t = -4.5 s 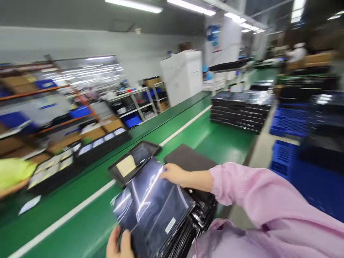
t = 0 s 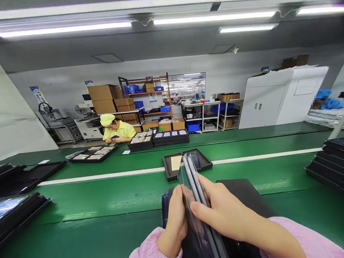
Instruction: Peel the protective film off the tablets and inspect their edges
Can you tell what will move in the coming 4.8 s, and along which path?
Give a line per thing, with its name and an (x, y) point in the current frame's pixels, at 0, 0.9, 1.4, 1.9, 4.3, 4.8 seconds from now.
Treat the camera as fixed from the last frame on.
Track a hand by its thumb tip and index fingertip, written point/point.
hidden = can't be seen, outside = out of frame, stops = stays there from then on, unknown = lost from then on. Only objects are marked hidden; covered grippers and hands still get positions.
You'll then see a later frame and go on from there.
film-covered tablets: (200, 208) (192, 204) (192, 204) (195, 213) (214, 187) (204, 186)
left hand: (182, 184)/(185, 184) (181, 171)/(179, 167) (181, 173)/(179, 168) (184, 177)/(180, 166) (193, 155)/(191, 151) (180, 155)/(181, 152)
right hand: (192, 210)/(184, 193) (183, 174)/(182, 173) (183, 174)/(183, 172) (185, 178)/(182, 171) unknown

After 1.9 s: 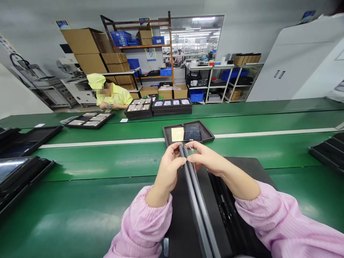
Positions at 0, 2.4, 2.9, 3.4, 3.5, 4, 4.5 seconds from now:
film-covered tablets: (198, 201) (228, 179) (214, 176) (206, 194) (208, 203) (216, 205) (221, 206)
left hand: (186, 160)/(182, 145) (205, 137)/(199, 130) (186, 136)/(186, 130) (172, 151)/(179, 139) (171, 159)/(181, 147) (177, 159)/(180, 154) (184, 160)/(184, 153)

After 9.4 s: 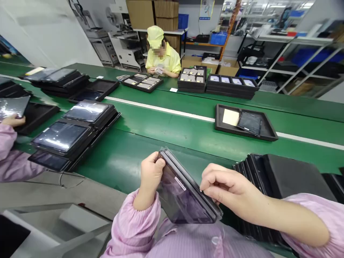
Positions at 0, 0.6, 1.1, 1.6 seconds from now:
film-covered tablets: (187, 190) (210, 232) (209, 233) (205, 227)
left hand: (164, 159)/(163, 164) (179, 191)/(179, 180) (183, 193)/(183, 181) (182, 190)/(183, 179)
right hand: (205, 186)/(204, 198) (228, 238)/outside (233, 257)/outside outside/(215, 245)

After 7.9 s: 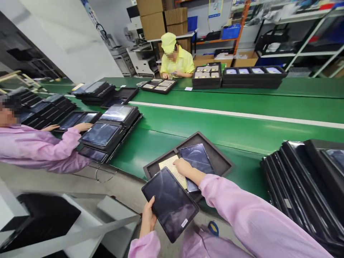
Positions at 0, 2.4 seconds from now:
black foam tray: (188, 165) (197, 171)
dark tablet with protective film: (197, 164) (177, 182)
left hand: (151, 196)/(152, 195) (168, 191)/(171, 195)

